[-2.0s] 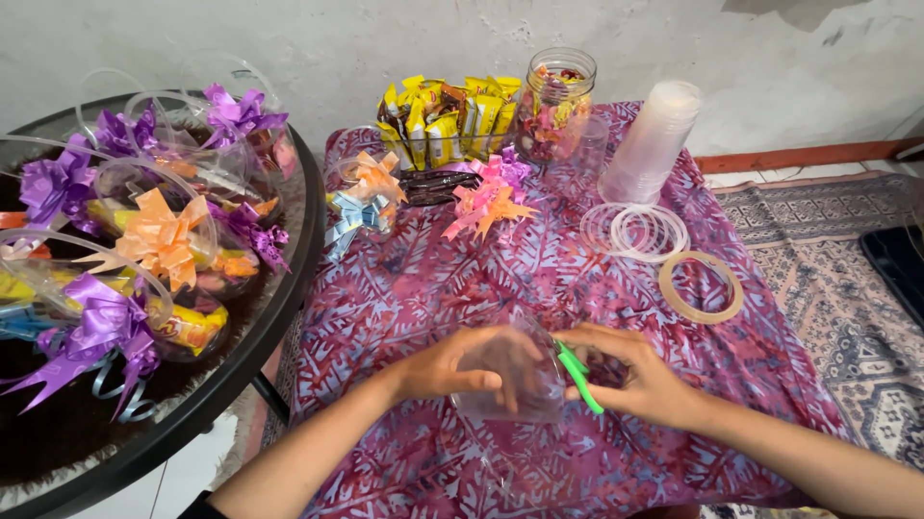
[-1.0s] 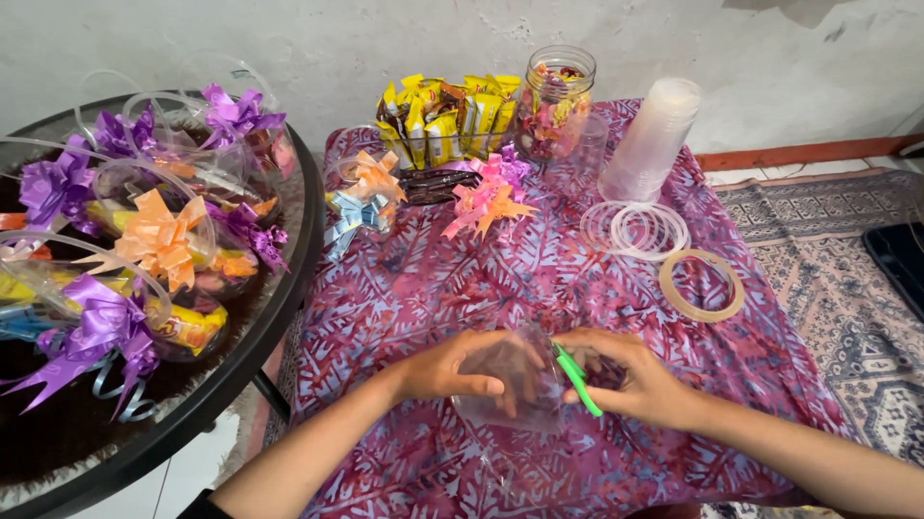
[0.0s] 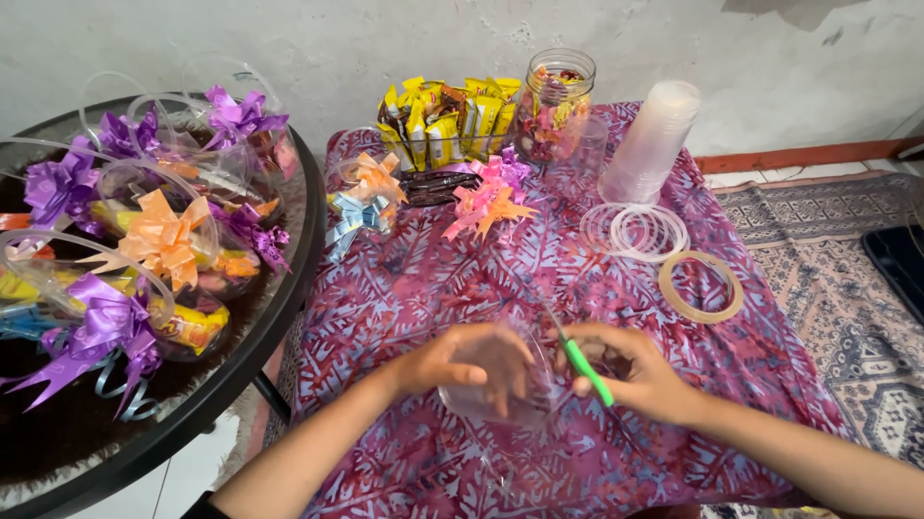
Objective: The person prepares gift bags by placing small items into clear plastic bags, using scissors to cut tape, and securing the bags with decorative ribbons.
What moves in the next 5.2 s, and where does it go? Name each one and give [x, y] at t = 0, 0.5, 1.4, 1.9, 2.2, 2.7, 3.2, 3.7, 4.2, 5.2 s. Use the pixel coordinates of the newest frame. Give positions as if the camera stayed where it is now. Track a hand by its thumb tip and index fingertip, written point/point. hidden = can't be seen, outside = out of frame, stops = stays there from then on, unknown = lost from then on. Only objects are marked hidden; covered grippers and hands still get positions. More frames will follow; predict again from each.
clear plastic cup: [497, 375] [478, 303] [458, 273] [474, 289] [507, 307] [496, 296] stops
green-handled scissors: [576, 358] [577, 335] [561, 265] stops
left hand: [486, 378]/[530, 362] [454, 311]/[489, 264] [458, 279]/[451, 232] [489, 307]/[482, 254] [504, 332]/[504, 270] [498, 321]/[484, 258] stops
right hand: [572, 389]/[555, 335] [569, 364]/[554, 313] [529, 321]/[511, 287] outside/[460, 454] outside/[478, 494] [534, 396]/[509, 399] [553, 290]/[540, 283] [514, 167]/[516, 158] [484, 132]/[504, 139] [493, 135]/[510, 106]

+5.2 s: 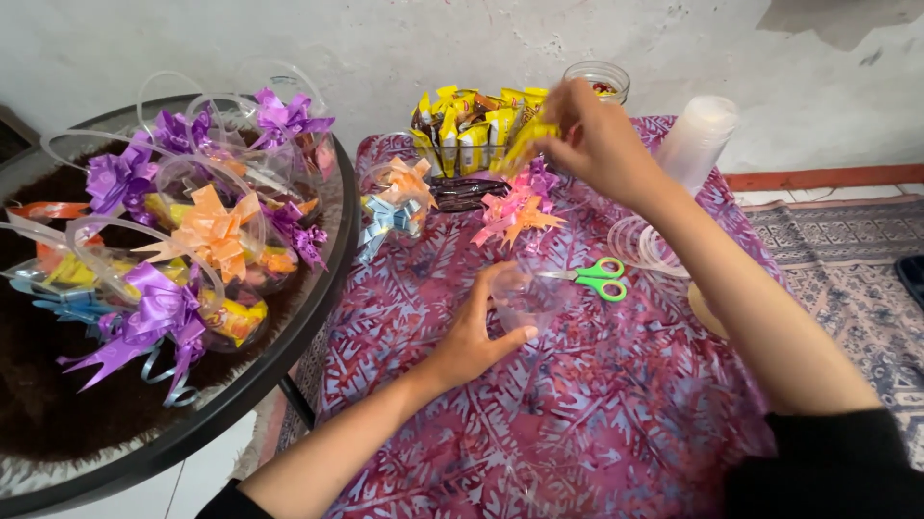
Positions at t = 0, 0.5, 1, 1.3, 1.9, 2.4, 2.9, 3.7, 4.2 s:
yellow snack packet: [525, 147] [533, 287] [518, 307] [518, 310] [518, 294] stops
roll of clear tape: [710, 307] [710, 307] [710, 307] [710, 307] [710, 307] [710, 307] [710, 307] [710, 307] [741, 305]
left hand: [533, 333]/[515, 265] [533, 332]/[512, 264] [534, 332]/[511, 266] [533, 325]/[516, 267] [532, 325]/[490, 246] [565, 375]/[573, 371] [610, 393]/[616, 381] [658, 344]/[650, 338] [639, 346]/[647, 323]
right hand: [532, 146]/[550, 118] [529, 288]/[524, 268] [508, 300]/[515, 298] [511, 296]/[510, 291] [607, 295]/[565, 273] [680, 280]/[672, 276] [668, 276]/[659, 270] [673, 278]/[666, 272] [734, 279]/[727, 264]

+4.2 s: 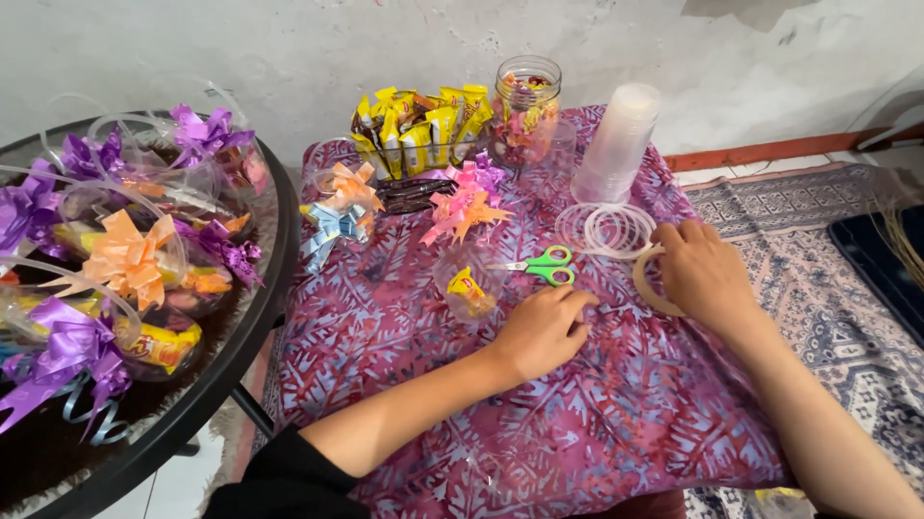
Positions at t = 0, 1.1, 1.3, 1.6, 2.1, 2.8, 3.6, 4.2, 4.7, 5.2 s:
left hand: [586, 329]/[591, 306] [582, 330]/[591, 316] [585, 330]/[591, 311] [578, 331]/[582, 307] [575, 330]/[578, 298] [583, 334]/[569, 304] [564, 312]/[568, 306] [568, 328]/[569, 328] [531, 355]/[530, 353] [519, 352]/[521, 344]
right hand: [670, 256]/[663, 241] [701, 253]/[683, 235] [670, 234]/[676, 238] [587, 323]/[597, 303] [591, 311]/[599, 308] [592, 309]/[602, 306] [594, 299]/[596, 294] [677, 251]/[671, 236] [713, 256]/[715, 240] [612, 266]/[590, 254]

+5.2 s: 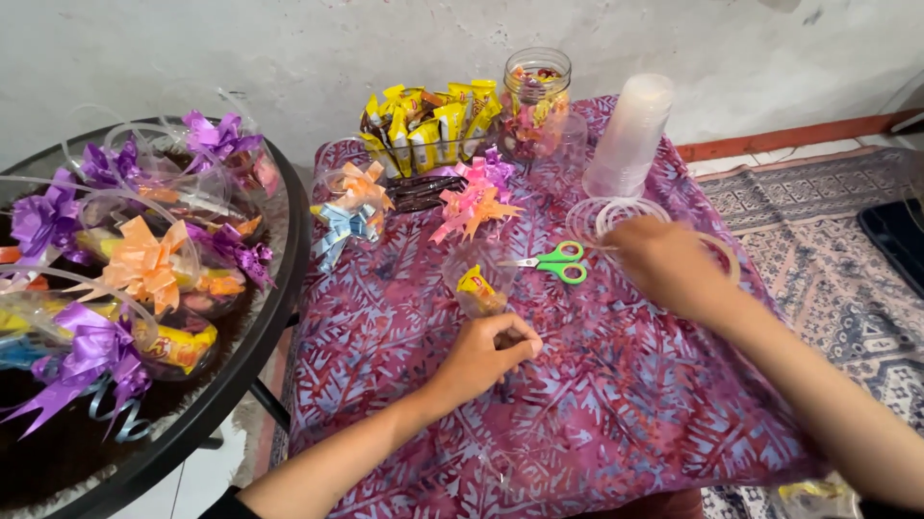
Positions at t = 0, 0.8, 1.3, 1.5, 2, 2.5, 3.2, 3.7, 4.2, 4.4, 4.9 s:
green-handled scissors: [552, 261] [567, 255] [620, 399] [607, 371] [600, 362] [600, 357] [602, 370] [597, 391] stops
left hand: [532, 349]/[534, 341] [537, 350]/[541, 343] [538, 342]/[541, 348] [538, 342]/[543, 347] [537, 339]/[541, 342] [537, 338]/[540, 341] [536, 338]/[536, 342] [523, 334]/[519, 339] [536, 347]/[534, 347] [538, 349]/[540, 346] [515, 336]/[508, 279]
right hand: [626, 261]/[603, 249] [586, 273]/[578, 252] [635, 395]/[601, 418] [618, 364]/[586, 386] [607, 362]/[579, 372] [606, 366]/[578, 367] [605, 393]/[591, 357] [619, 408]/[578, 355] [581, 360]/[568, 331] [583, 348]/[580, 339] [611, 251]/[606, 218]

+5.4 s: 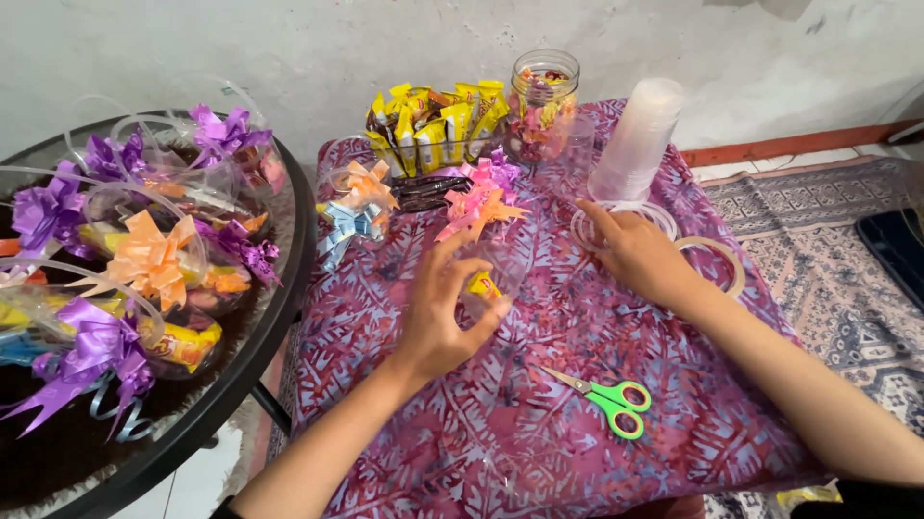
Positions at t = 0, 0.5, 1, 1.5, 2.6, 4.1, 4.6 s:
clear plastic cup: [488, 280] [493, 288] [497, 293] [504, 294] [514, 299] [505, 291] [506, 290]
yellow snack packet: [485, 288] [487, 294] [488, 295] [490, 300] [501, 313] [492, 297] [493, 295]
clear plastic ring: [606, 226] [609, 223] [602, 194] [508, 276] [513, 285] hidden hidden
left hand: [505, 303]/[487, 268] [467, 272]/[482, 264] [510, 318]/[490, 272] [506, 319]/[495, 270] [499, 297]/[493, 282] stops
right hand: [604, 255]/[582, 203] [607, 246]/[600, 195] [640, 182]/[660, 133] [528, 259]/[529, 206] [532, 310]/[525, 214] [541, 79]/outside [540, 88]/[548, 6]

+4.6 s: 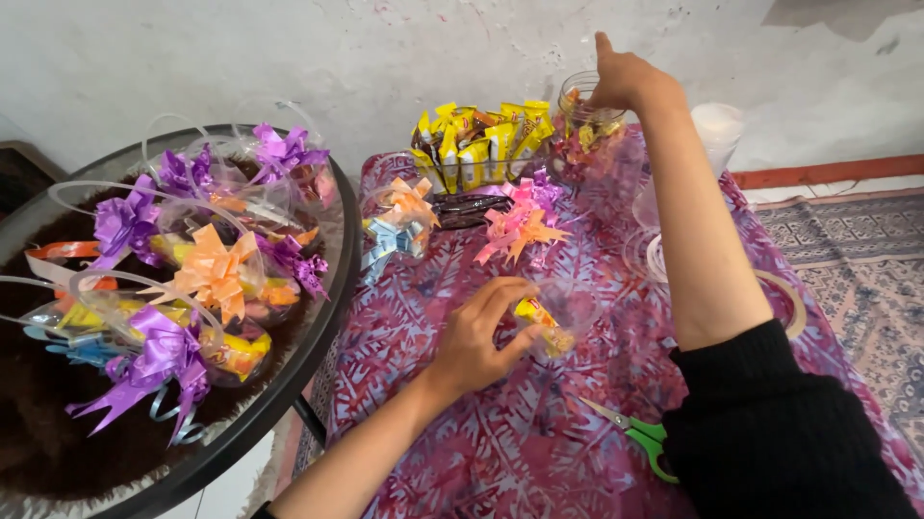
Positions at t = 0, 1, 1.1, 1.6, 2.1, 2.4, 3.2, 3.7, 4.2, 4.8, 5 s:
small yellow candy: hidden [578, 90] [583, 76] [536, 234] [555, 307] [565, 343] [571, 337] stops
right hand: [590, 110]/[602, 29] [593, 97]/[617, 24] [594, 84]/[629, 14] [563, 233]/[517, 117] [582, 287]/[488, 235] [561, 312]/[484, 254] [570, 82]/[601, 2] [550, 69]/[579, 25] [614, 49]/[634, 2] [588, 69]/[597, 24] [568, 74]/[589, 31]

